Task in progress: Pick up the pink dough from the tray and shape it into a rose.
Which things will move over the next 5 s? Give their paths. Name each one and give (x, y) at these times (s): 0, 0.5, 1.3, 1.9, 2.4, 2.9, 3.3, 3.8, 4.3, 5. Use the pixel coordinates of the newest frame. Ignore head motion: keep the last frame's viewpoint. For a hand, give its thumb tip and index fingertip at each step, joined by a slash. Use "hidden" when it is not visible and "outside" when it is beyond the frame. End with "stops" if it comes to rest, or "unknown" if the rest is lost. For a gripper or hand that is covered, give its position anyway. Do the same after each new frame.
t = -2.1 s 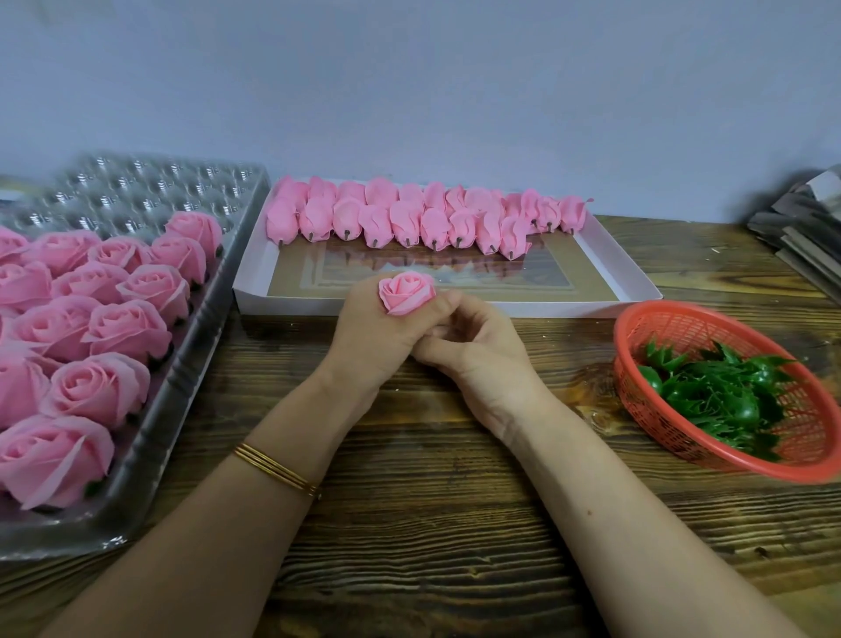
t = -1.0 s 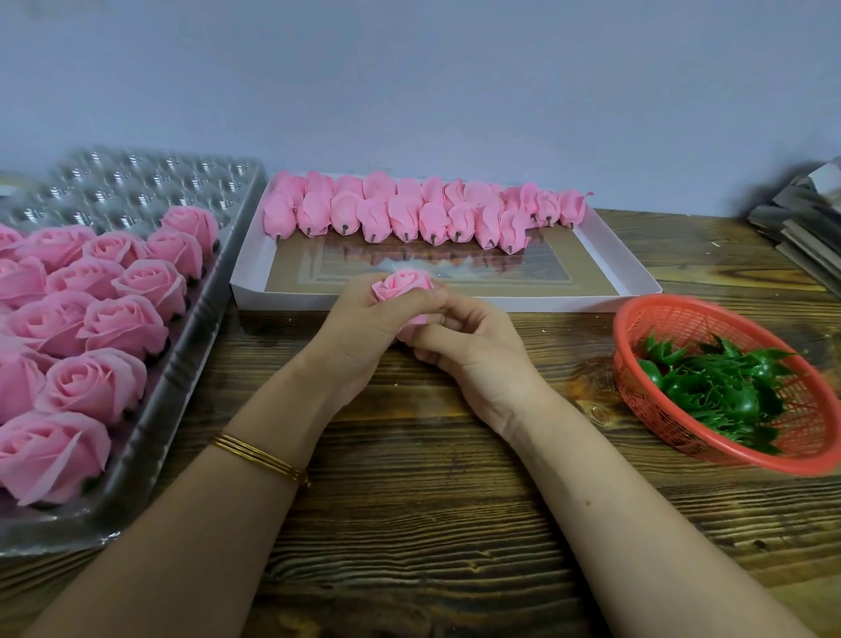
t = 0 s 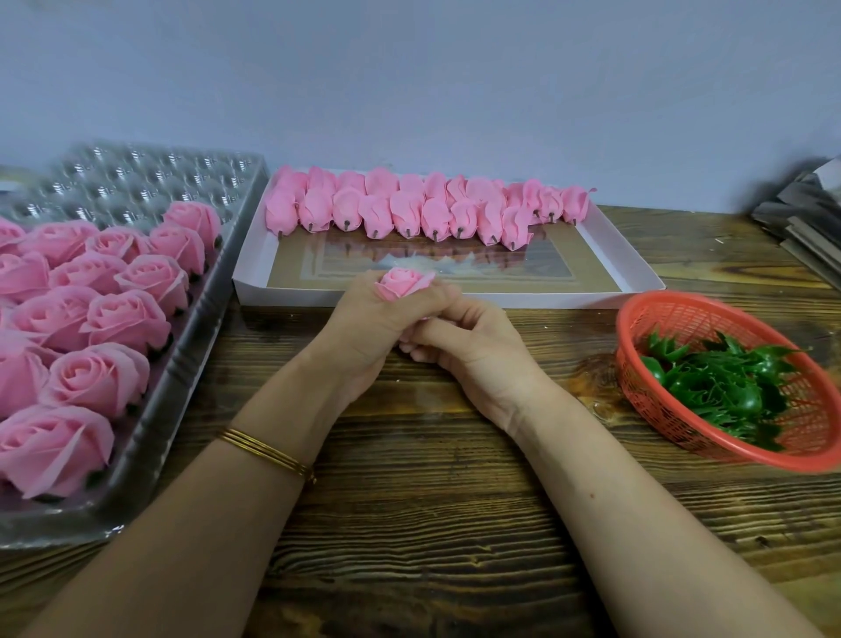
pink rose: (403, 283) (398, 282) (396, 280) (404, 280) (406, 283) (416, 296) (419, 304) (417, 302) (408, 280) (405, 282)
left hand: (456, 293)/(447, 309) (466, 302)/(451, 295) (454, 297)/(449, 289) (453, 291)/(449, 289) (454, 292)/(448, 298) (455, 307)/(437, 311) (458, 321)/(436, 316) (454, 318)/(423, 321) (449, 283)/(439, 277) (453, 294)/(447, 290)
right hand: (399, 335)/(398, 323) (401, 340)/(395, 304) (393, 335)/(396, 295) (404, 320)/(398, 313) (424, 326)/(404, 299) (429, 283)/(405, 289) (417, 297)/(399, 295) (415, 306)/(405, 301) (408, 354)/(395, 291) (399, 340)/(391, 295)

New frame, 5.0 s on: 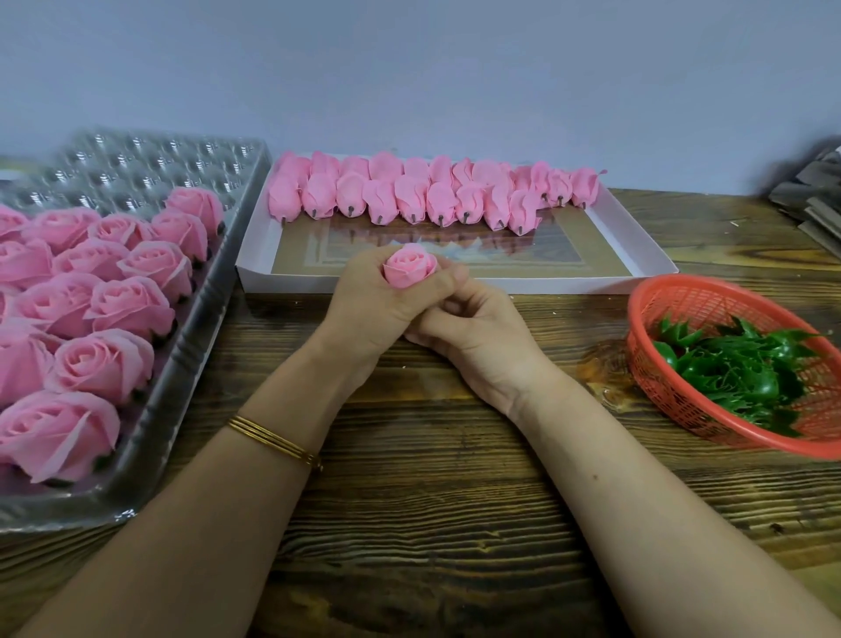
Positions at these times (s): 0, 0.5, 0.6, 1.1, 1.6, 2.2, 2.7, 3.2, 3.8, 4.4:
pink rose: (410, 267) (408, 264) (409, 265) (407, 268) (408, 271) (407, 271) (404, 269) (416, 286) (417, 279) (395, 261)
left hand: (459, 278)/(453, 275) (453, 270)/(448, 277) (453, 273)/(454, 269) (458, 280)/(461, 276) (462, 285)/(465, 278) (461, 289)/(460, 280) (447, 271)/(443, 277) (456, 292)/(448, 294) (458, 282)/(459, 298) (450, 262)/(444, 275)
right hand: (405, 326)/(397, 280) (402, 324)/(399, 287) (398, 324)/(404, 281) (407, 326)/(401, 291) (401, 329)/(400, 293) (402, 330)/(403, 298) (437, 288)/(426, 268) (421, 276)/(421, 269) (437, 263)/(426, 278) (396, 325)/(425, 274)

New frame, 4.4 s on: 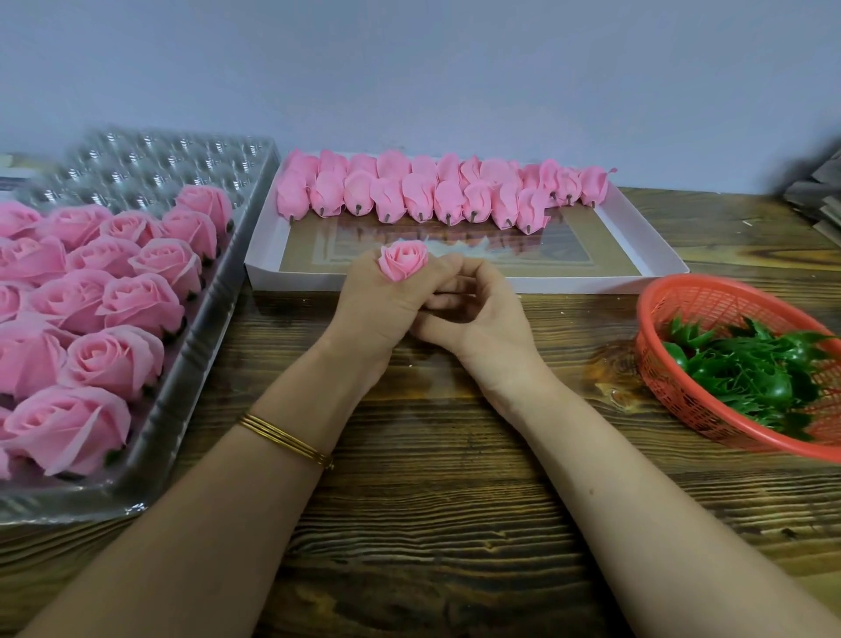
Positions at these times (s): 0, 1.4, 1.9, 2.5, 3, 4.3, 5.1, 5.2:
pink rose: (402, 259) (415, 262) (413, 260) (415, 268) (411, 262) (415, 259) (428, 287) (427, 286)
left hand: (457, 261)/(451, 274) (473, 256)/(469, 280) (459, 244)/(466, 269) (458, 271)/(458, 302) (462, 270)/(470, 287) (464, 268)/(475, 277) (460, 301)/(440, 302) (458, 298)/(438, 301)
right hand: (403, 323)/(432, 272) (415, 306)/(417, 315) (408, 312)/(413, 298) (414, 322)/(409, 301) (415, 322)/(415, 300) (420, 308)/(414, 296) (432, 275)/(415, 276) (429, 275)/(415, 278)

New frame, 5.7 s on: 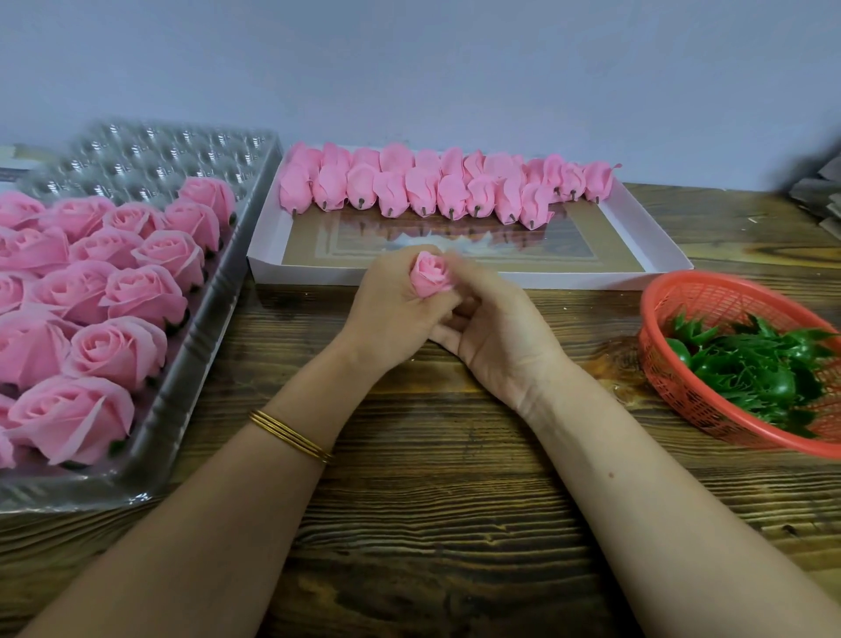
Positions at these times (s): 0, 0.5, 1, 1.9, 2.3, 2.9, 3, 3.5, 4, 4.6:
pink rose: (430, 274) (419, 253) (421, 255) (413, 257) (418, 257) (412, 254) (415, 256) (408, 254) (417, 259) (414, 260)
left hand: (466, 284)/(453, 296) (461, 246)/(451, 257) (465, 256)/(458, 272) (462, 255)/(472, 262) (460, 265)/(479, 271) (463, 253)/(476, 266) (466, 258)/(479, 267) (466, 247)/(479, 270) (466, 270)/(482, 275) (461, 267)/(476, 273)
right hand: (446, 258)/(414, 268) (412, 313)/(424, 273) (409, 309)/(419, 277) (406, 313)/(412, 287) (415, 308)/(418, 307) (415, 310)/(411, 283) (411, 314)/(412, 294) (417, 304)/(418, 294) (415, 315)/(411, 300) (421, 311)/(409, 295)

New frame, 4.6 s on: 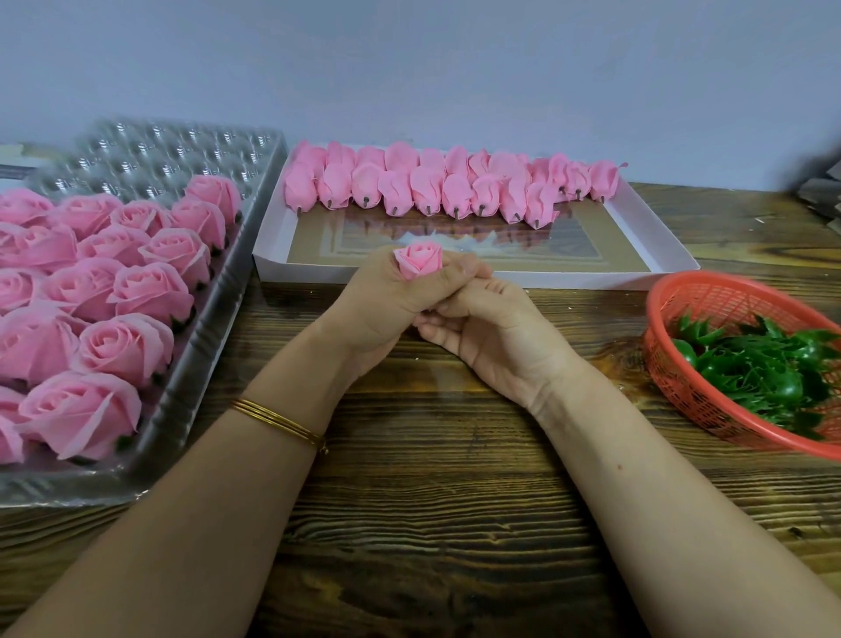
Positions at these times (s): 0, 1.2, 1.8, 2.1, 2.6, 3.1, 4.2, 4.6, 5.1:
pink rose: (419, 259) (432, 281) (412, 252) (419, 256) (417, 255) (416, 255) (417, 253) (419, 260) (428, 275)
left hand: (467, 266)/(481, 272) (468, 292)/(457, 303) (465, 243)/(465, 269) (468, 250)/(472, 267) (472, 255)/(475, 269) (471, 252)/(474, 279) (471, 255)/(477, 276) (461, 264)/(465, 275) (462, 285)/(466, 283)
right hand: (426, 310)/(414, 293) (438, 279)/(429, 275) (422, 315)/(424, 259) (410, 315)/(439, 256) (417, 312)/(439, 254) (418, 307)/(429, 251) (417, 308)/(444, 250) (455, 273)/(451, 243) (440, 264)/(450, 248)

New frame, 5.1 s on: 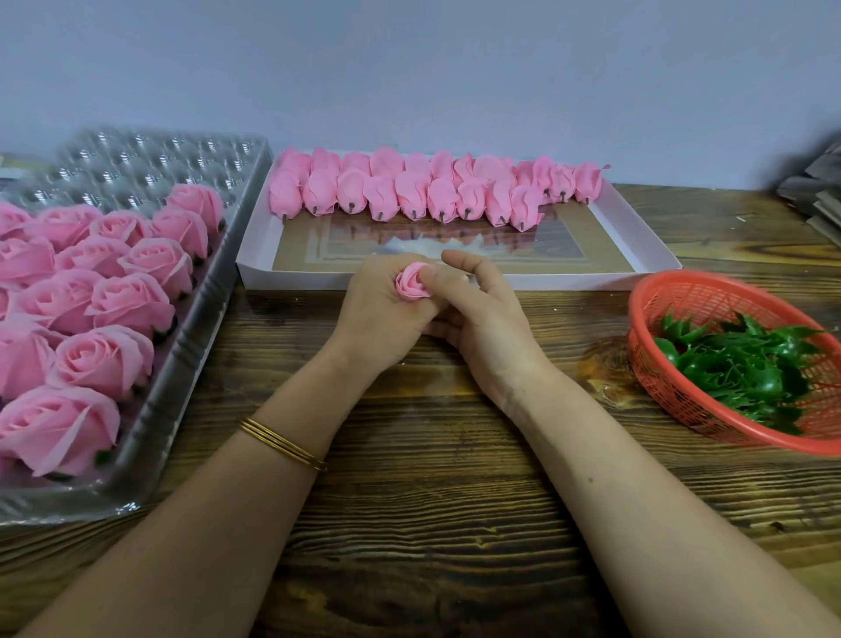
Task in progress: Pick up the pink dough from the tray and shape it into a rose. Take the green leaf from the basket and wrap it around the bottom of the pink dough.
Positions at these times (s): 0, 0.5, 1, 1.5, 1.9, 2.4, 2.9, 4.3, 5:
pink rose: (413, 280) (416, 282) (403, 267) (394, 265) (391, 264) (389, 264) (386, 262) (363, 247) (386, 256)
green leaf calyx: (678, 332) (678, 332) (678, 332) (678, 332) hidden hidden hidden (433, 309) (421, 313)
left hand: (446, 289)/(451, 287) (440, 293)/(450, 296) (442, 262)/(442, 281) (435, 254)/(433, 280) (434, 251)/(432, 277) (432, 251)/(429, 275) (430, 250)/(427, 275) (401, 224)/(409, 248) (420, 224)/(425, 272)
right hand: (422, 269)/(434, 252) (419, 274)/(427, 264) (456, 267)/(456, 262) (628, 232)/(634, 223) (640, 306)/(673, 307) (639, 331)/(655, 321) (656, 330)/(659, 316) (416, 324)/(433, 263) (396, 323)/(433, 260)

